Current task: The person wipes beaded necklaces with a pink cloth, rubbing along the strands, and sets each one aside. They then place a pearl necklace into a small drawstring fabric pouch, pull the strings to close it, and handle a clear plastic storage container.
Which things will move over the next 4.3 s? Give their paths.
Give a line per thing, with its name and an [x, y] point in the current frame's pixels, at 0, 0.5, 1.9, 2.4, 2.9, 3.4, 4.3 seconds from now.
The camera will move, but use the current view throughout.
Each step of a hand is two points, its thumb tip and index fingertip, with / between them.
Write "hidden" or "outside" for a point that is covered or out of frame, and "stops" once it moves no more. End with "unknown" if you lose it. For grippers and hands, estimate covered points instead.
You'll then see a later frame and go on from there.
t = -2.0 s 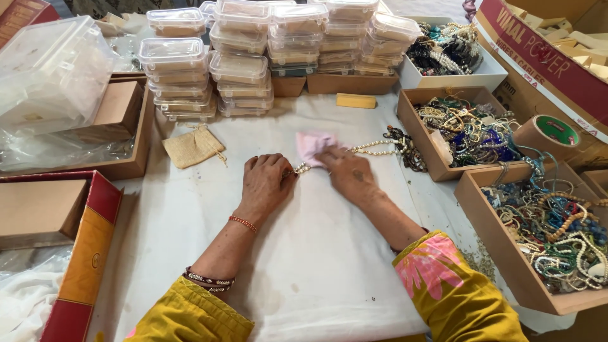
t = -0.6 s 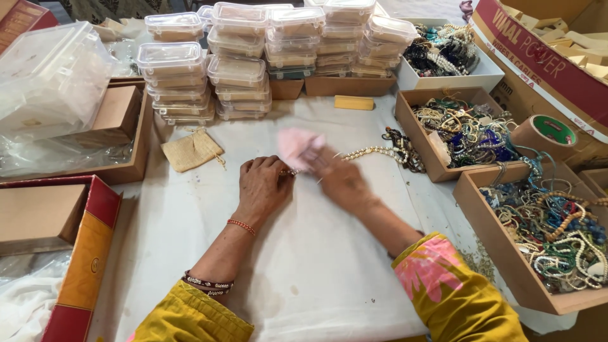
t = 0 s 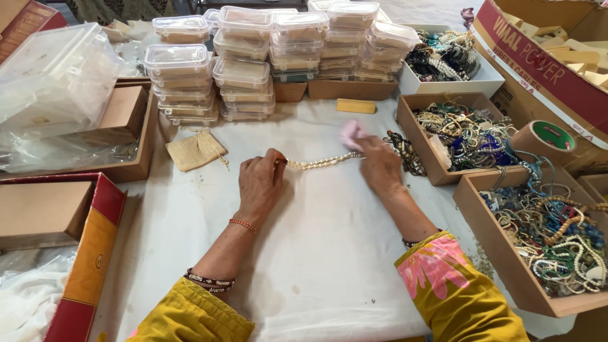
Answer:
pink cloth: [352, 135] [302, 155] [324, 155] [320, 161] [314, 148] [406, 115] [298, 156]
pearl bead necklace: [331, 161] [326, 172] [317, 172] [301, 175] [315, 167] [345, 150] [349, 152]
left hand: [282, 162]/[280, 162] [306, 180]/[308, 158] [309, 171]/[306, 171] [281, 153]/[287, 157] [315, 181]/[309, 158] [264, 158]/[264, 153] [291, 180]/[288, 178]
right hand: [368, 153]/[357, 141] [318, 164]/[317, 155] [314, 182]/[316, 171] [307, 190]/[306, 175] [321, 152]/[323, 149] [433, 106]/[422, 114] [324, 176]/[307, 166]

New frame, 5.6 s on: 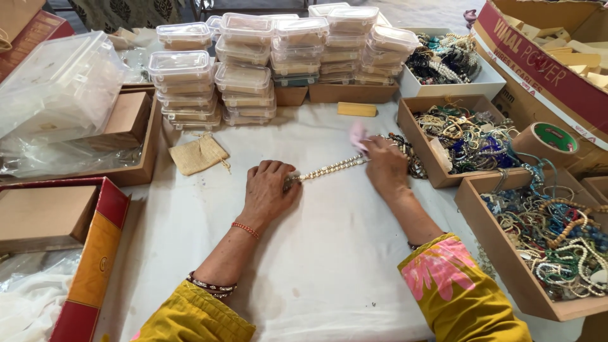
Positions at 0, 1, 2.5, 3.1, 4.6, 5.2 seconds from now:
pink cloth: [359, 136] [298, 163] [296, 161] [349, 138] [347, 139] [352, 143]
pearl bead necklace: [338, 166] [353, 161] [348, 162] [331, 168] stops
right hand: [370, 155]/[362, 146] [325, 178]/[304, 162] [332, 176]/[304, 156] [366, 156]/[354, 143] [363, 160]/[352, 145] [370, 162]/[355, 151]

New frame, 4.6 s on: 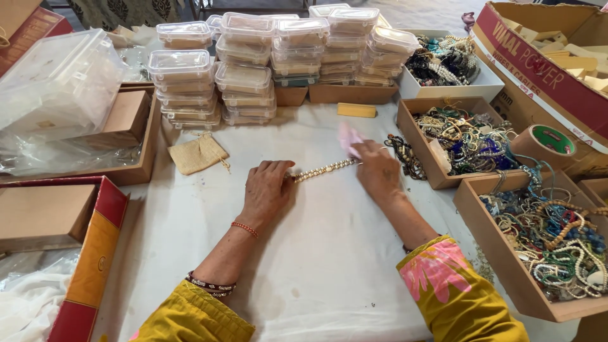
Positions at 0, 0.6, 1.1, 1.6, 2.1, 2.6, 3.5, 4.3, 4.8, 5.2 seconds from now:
pink cloth: [350, 139] [355, 143] [316, 163] [391, 122] [397, 123] [312, 150] [345, 136] [345, 143] [296, 162] [361, 136]
pearl bead necklace: [333, 167] [329, 168] [345, 168] [337, 155] [325, 169] [316, 166] [332, 167] [333, 170] [347, 164] [333, 168]
left hand: [288, 178]/[292, 167] [290, 180]/[289, 177] [302, 179]/[304, 175] [267, 168]/[267, 156] [267, 171]/[264, 155] [285, 180]/[283, 177] [297, 186]/[287, 185] [295, 187]/[284, 186] [296, 188]/[290, 181] [292, 187]/[285, 185]
right hand: [365, 160]/[355, 145] [372, 163]/[358, 151] [310, 188]/[308, 174] [398, 120]/[396, 120] [389, 138]/[400, 125] [330, 176]/[316, 168] [357, 159]/[347, 151] [357, 162]/[350, 155] [318, 185]/[304, 173] [374, 157]/[367, 151]

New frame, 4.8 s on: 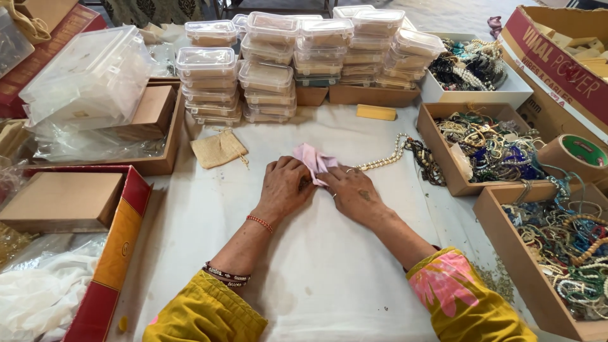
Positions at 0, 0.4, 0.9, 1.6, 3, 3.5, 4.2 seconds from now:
pink cloth: [314, 161] [380, 138] [326, 158] [317, 156] [379, 140] [330, 170] [339, 173]
pearl bead necklace: [366, 165] [351, 169] [359, 167] [364, 165] [349, 170] [332, 177] [333, 176]
left hand: [313, 187]/[307, 180] [309, 185]/[303, 183] [313, 185]/[307, 176] [310, 184]/[307, 176] [311, 182]/[311, 180] [327, 181]/[331, 172] [339, 199]/[332, 169]
right hand: [336, 185]/[322, 173] [393, 159]/[386, 153] [342, 185]/[325, 175] [332, 179]/[326, 167] [394, 164]/[384, 150] [334, 184]/[332, 171] [339, 172]/[335, 160]

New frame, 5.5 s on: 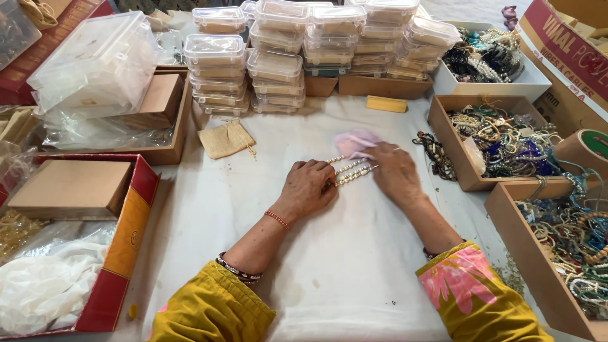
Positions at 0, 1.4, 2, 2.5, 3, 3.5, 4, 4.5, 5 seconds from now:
pink cloth: [355, 143] [326, 149] [335, 146] [384, 130] [341, 141] [371, 130] [361, 132] [368, 129] [370, 126]
pearl bead necklace: [350, 169] [339, 168] [365, 158] [356, 163] [342, 170] [357, 166] [356, 166] [357, 168] [347, 166]
left hand: [331, 188]/[329, 183] [330, 178]/[324, 155] [328, 181]/[327, 153] [329, 181]/[327, 157] [326, 180]/[325, 152] [337, 187]/[340, 162] [351, 198]/[350, 174] [347, 193]/[344, 170] [320, 174]/[315, 165]
right hand: [368, 161]/[361, 154] [347, 174]/[339, 159] [341, 173]/[336, 160] [395, 154]/[394, 146] [359, 164]/[355, 157] [379, 154]/[381, 148] [367, 157]/[365, 145] [375, 150]/[375, 141] [376, 150]/[377, 141]

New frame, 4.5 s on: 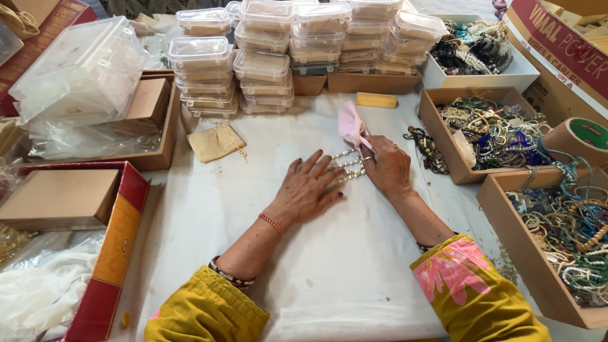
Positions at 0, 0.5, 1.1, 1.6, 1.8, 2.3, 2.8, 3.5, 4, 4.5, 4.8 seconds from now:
pink cloth: [352, 126] [354, 123] [363, 128] [385, 136] stops
pearl bead necklace: [348, 165] [337, 164] [347, 161] [318, 176] [322, 167] [317, 157] [334, 173] [326, 156] [337, 178] [339, 187] [338, 164]
left hand: [338, 191]/[335, 168] [311, 173]/[305, 165] [315, 174]/[307, 171] [314, 152]/[309, 156] [288, 136]/[297, 150] [301, 144]/[303, 126] [308, 146]/[316, 147] [282, 133]/[291, 144] [344, 185]/[345, 168] [344, 189]/[346, 177] [315, 153]/[317, 140]
right hand: [365, 147]/[365, 138] [366, 147]/[367, 138] [384, 150]/[377, 144] [324, 177]/[325, 168] [342, 169]/[340, 159] [343, 159]/[341, 153] [367, 142]/[367, 138] [386, 141]/[384, 135] [336, 161]/[338, 142] [344, 156]/[343, 142] [369, 142]/[371, 128]

